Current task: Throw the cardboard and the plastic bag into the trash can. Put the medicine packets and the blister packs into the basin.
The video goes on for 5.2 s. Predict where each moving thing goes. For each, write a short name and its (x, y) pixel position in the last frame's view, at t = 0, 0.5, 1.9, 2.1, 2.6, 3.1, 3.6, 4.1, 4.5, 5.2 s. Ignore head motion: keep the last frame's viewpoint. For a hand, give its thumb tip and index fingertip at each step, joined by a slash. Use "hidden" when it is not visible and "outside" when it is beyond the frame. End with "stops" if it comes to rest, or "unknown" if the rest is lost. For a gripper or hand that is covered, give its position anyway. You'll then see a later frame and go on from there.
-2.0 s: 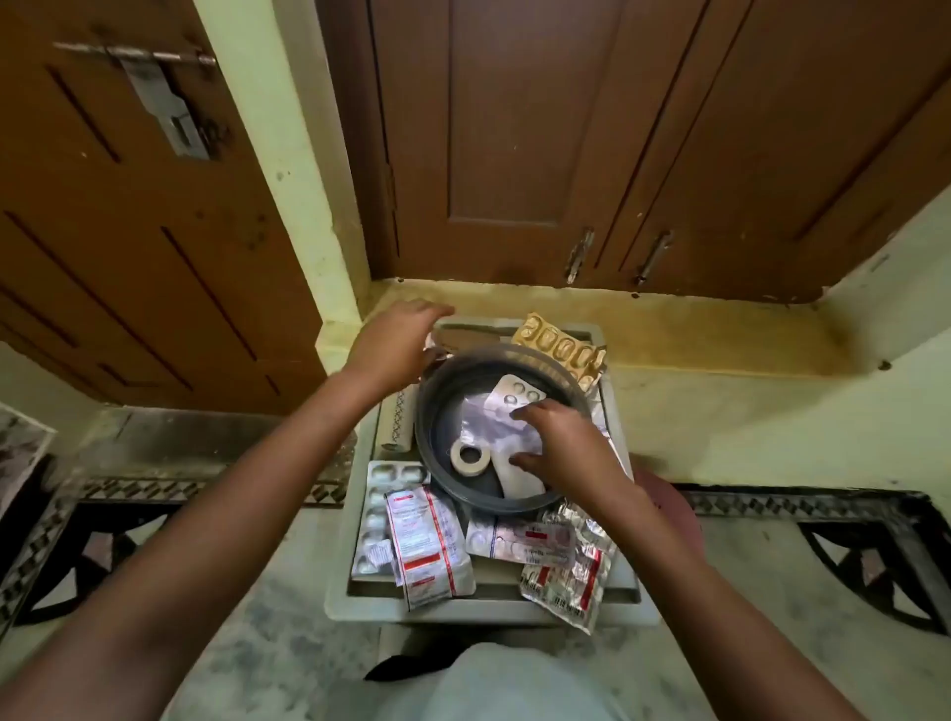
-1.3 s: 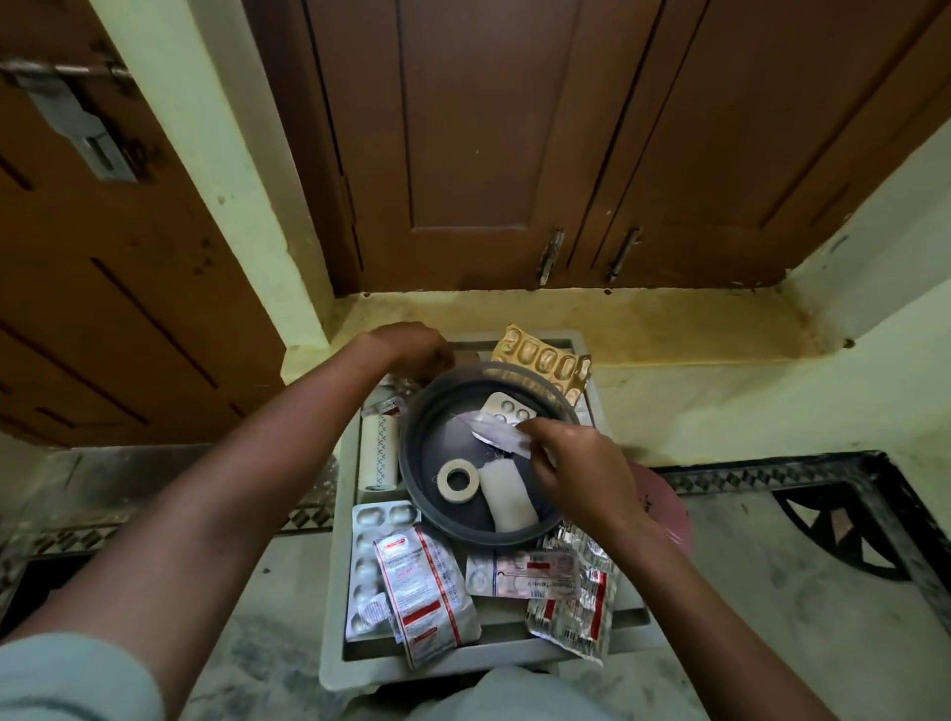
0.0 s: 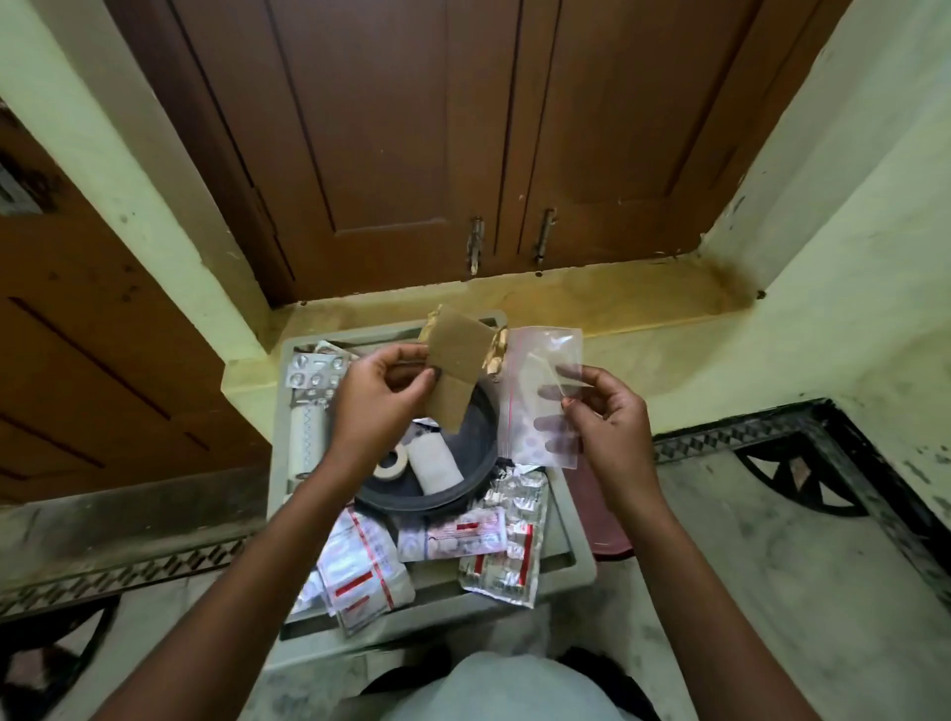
brown cardboard piece: (455, 364) (708, 409) (711, 444) (696, 463) (651, 505) hidden hidden hidden hidden hidden
clear plastic bag: (539, 395) (771, 417) (781, 430) (773, 446) (691, 493) (619, 487) hidden hidden hidden hidden
left hand: (431, 370)/(438, 351) (672, 413)/(687, 404) (686, 453)/(694, 440) (678, 471)/(677, 458) (641, 507)/(641, 503) (611, 499)/(605, 491) (616, 486)/(612, 479) (674, 466)/(674, 453) (737, 453)/(739, 436) (761, 452)/(763, 426)
right hand: (570, 399)/(558, 367) (791, 417)/(791, 387) (798, 433)/(795, 405) (789, 446)/(778, 420) (704, 492)/(697, 492) (635, 511)/(623, 498) (636, 495)/(621, 482) (704, 477)/(687, 459) (757, 475)/(741, 453) (776, 459)/(766, 431)

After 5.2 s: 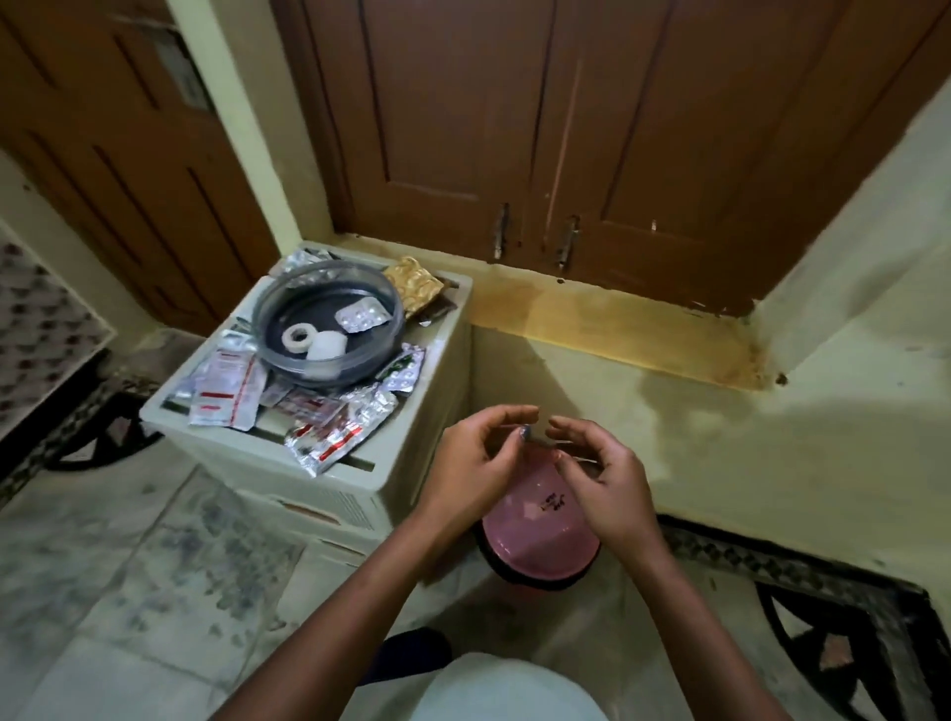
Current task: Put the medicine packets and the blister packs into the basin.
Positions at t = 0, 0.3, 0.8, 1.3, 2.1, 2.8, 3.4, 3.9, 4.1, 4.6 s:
pink tablet blister pack: (309, 404) (309, 404) (309, 404) (309, 404) (306, 401) (314, 331) (318, 331) (309, 317) (300, 320) (300, 320)
white medicine packet with red stripe: (227, 388) (227, 388) (227, 388) (227, 388) (210, 374) (183, 361) (276, 290) (306, 316) (256, 293) (256, 293)
small silver round-pill blister pack: hidden hidden hidden hidden hidden hidden (224, 390) (224, 390) (224, 390) (243, 401)
left hand: (523, 427)/(540, 407) (405, 389)/(422, 366) (203, 311)/(221, 288) (218, 349)/(229, 314) (221, 389)/(213, 326) (188, 354)/(190, 311) (283, 283)/(296, 250) (314, 314)/(327, 309) (245, 317)/(261, 294) (214, 437)/(232, 407)
right hand: (553, 452)/(546, 417) (459, 409)/(444, 372) (275, 359)/(252, 327) (273, 360)/(277, 340) (313, 409)/(330, 404) (335, 341)/(341, 331) (335, 341)/(334, 331) (310, 322)/(326, 341) (348, 355)/(362, 357) (323, 446)/(373, 418)

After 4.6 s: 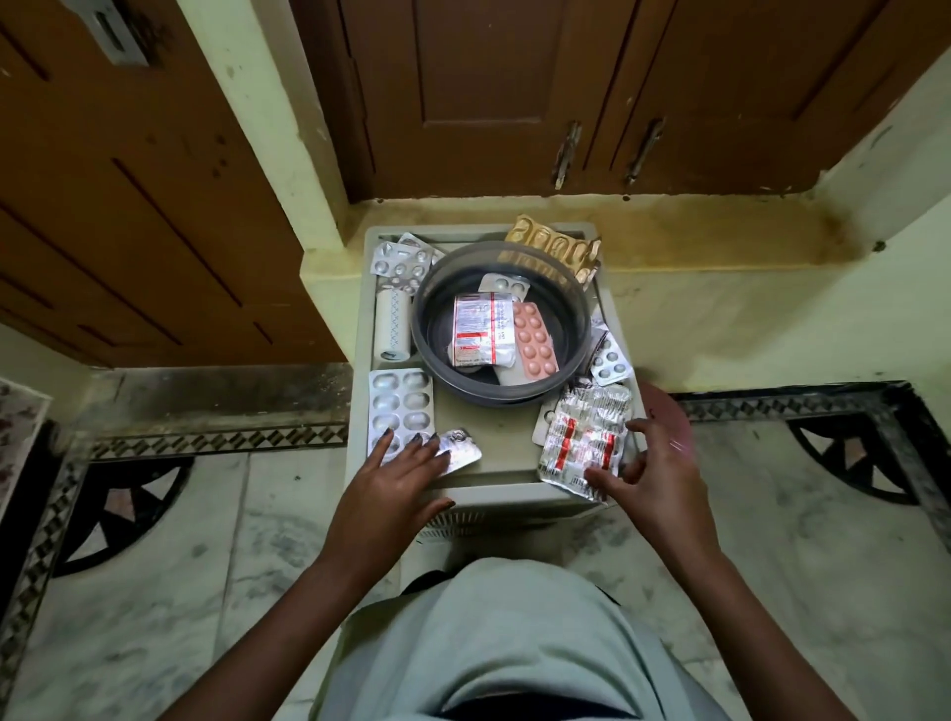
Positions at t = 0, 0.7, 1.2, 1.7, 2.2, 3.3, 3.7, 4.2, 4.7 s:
small silver round-pill blister pack: (453, 450) (463, 324) (491, 348) (477, 365) (477, 365) (477, 365) (477, 365) (477, 365) hidden
large foil strip with red bands: (584, 442) (594, 440) (614, 287) (489, 294) (519, 286) stops
large oval-pill blister pack: (400, 410) (400, 410) (400, 410) (400, 410) (410, 404) (414, 403) (425, 390) (498, 303) (493, 340)
silver blister pack with orange back: (608, 358) (608, 358) (607, 358) (607, 358) (607, 358) (617, 301) (538, 315) (539, 344) (531, 317)
left hand: (447, 502)/(444, 461) (440, 331)/(454, 304) (488, 355)/(477, 332) (464, 329)/(457, 313) (424, 432)/(370, 379) (433, 465)/(426, 402) (406, 431)/(425, 403) (456, 309)/(464, 286) (486, 358)/(471, 324)
right hand: (587, 469)/(624, 421) (599, 466)/(619, 430) (625, 325)/(623, 294) (518, 325)/(494, 296) (599, 372)/(617, 343) (633, 310)/(620, 281) (545, 330)/(527, 308) (534, 331)/(528, 319) (517, 361)/(516, 362)

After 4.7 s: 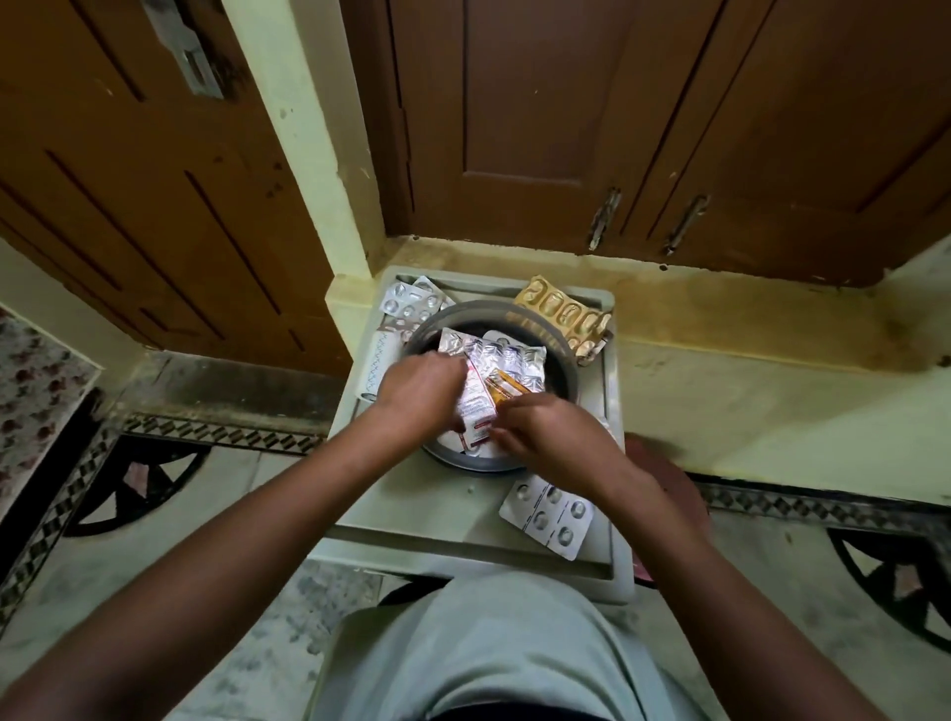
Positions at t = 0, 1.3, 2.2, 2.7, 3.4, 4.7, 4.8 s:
small silver foil pill strip: hidden (639, 419) (547, 377) (548, 392) hidden hidden hidden
small printed medicine packet: (559, 438) (559, 438) (559, 438) (577, 446) (543, 371) (536, 361) (535, 362)
white bandage roll: (380, 364) (349, 366) (486, 332) (474, 331) stops
silver multi-pill blister pack: (410, 303) (410, 303) (410, 303) (410, 303) (410, 303) (390, 350) (387, 352)
left hand: (467, 418)/(459, 379) (357, 387)/(345, 338) (463, 353)/(494, 329) (370, 365)/(374, 334) (385, 368)/(402, 327) (398, 379)/(406, 329) (395, 386)/(402, 331)
right hand: (492, 429)/(494, 428) (652, 407)/(642, 384) (530, 411)/(517, 406) (573, 465)/(570, 416) (554, 389)/(550, 353) stops

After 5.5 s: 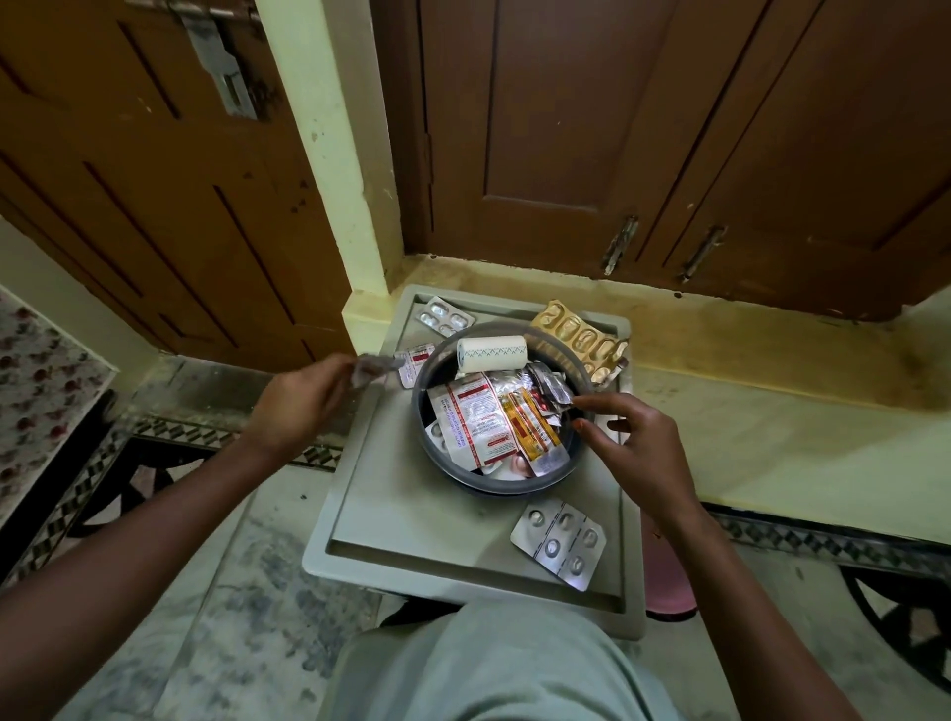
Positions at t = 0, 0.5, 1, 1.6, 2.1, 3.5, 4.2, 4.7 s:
silver multi-pill blister pack: (374, 367) (511, 414) (517, 457) stops
six-pill silver blister pack: (559, 541) (559, 541) (559, 541) (583, 513) (500, 403) (515, 398) (527, 406) (527, 406)
dark blister pack with printed back: (416, 366) (416, 366) (416, 366) (425, 349) (419, 343) (462, 405) (450, 387) (450, 387)
four-pill silver blister pack: (444, 318) (444, 318) (444, 318) (444, 318) (444, 318) (444, 318) (466, 318) (445, 275)
gold blister pack: (580, 340) (580, 340) (580, 340) (580, 340) (580, 340) (580, 340) (565, 332) (562, 323)
left hand: (345, 380)/(356, 356) (499, 417)/(499, 406) (486, 383)/(479, 370) (416, 388)/(431, 350) (421, 379)/(436, 344) (465, 433)/(483, 398) (437, 331)/(468, 313) (439, 283)/(449, 257)
right hand: (576, 421)/(573, 395) (530, 442)/(535, 404) (578, 445)/(583, 438) (588, 530)/(586, 516) (486, 420)/(503, 408) (490, 456)/(512, 417) (585, 339)/(591, 321) (583, 346)/(591, 318)

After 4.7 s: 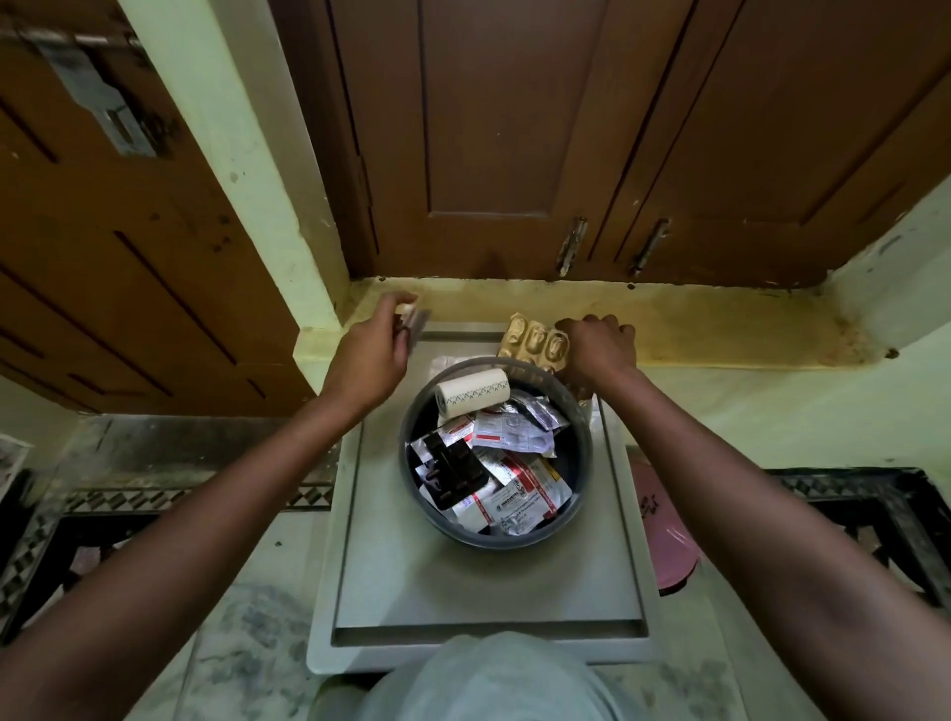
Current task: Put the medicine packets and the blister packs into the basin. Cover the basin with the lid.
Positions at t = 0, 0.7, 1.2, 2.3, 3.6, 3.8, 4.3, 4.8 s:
four-pill silver blister pack: (410, 317) (434, 437) (440, 447) (445, 442) hidden hidden hidden hidden
gold blister pack: (535, 343) (510, 433) (510, 446) (527, 456) stops
purple-silver medicine packet: hidden (577, 376) (577, 376) (575, 374) (466, 443) (458, 444) stops
round translucent basin: (495, 450) (495, 450) (495, 450) (495, 450) (495, 450) (495, 450) (501, 458) (576, 446)
left hand: (406, 326)/(411, 296) (450, 426)/(442, 381) (451, 433)/(428, 410) (454, 400)/(452, 376) (457, 438)/(448, 411) (445, 425)/(441, 398) (394, 422)/(424, 433) (354, 368)/(353, 360)
right hand: (559, 362)/(561, 332) (541, 419)/(541, 409) (497, 449)/(518, 389) (545, 402)/(557, 381) (497, 446)/(485, 423) (497, 445)/(484, 418) (590, 425)/(580, 420) (674, 418)/(659, 396)

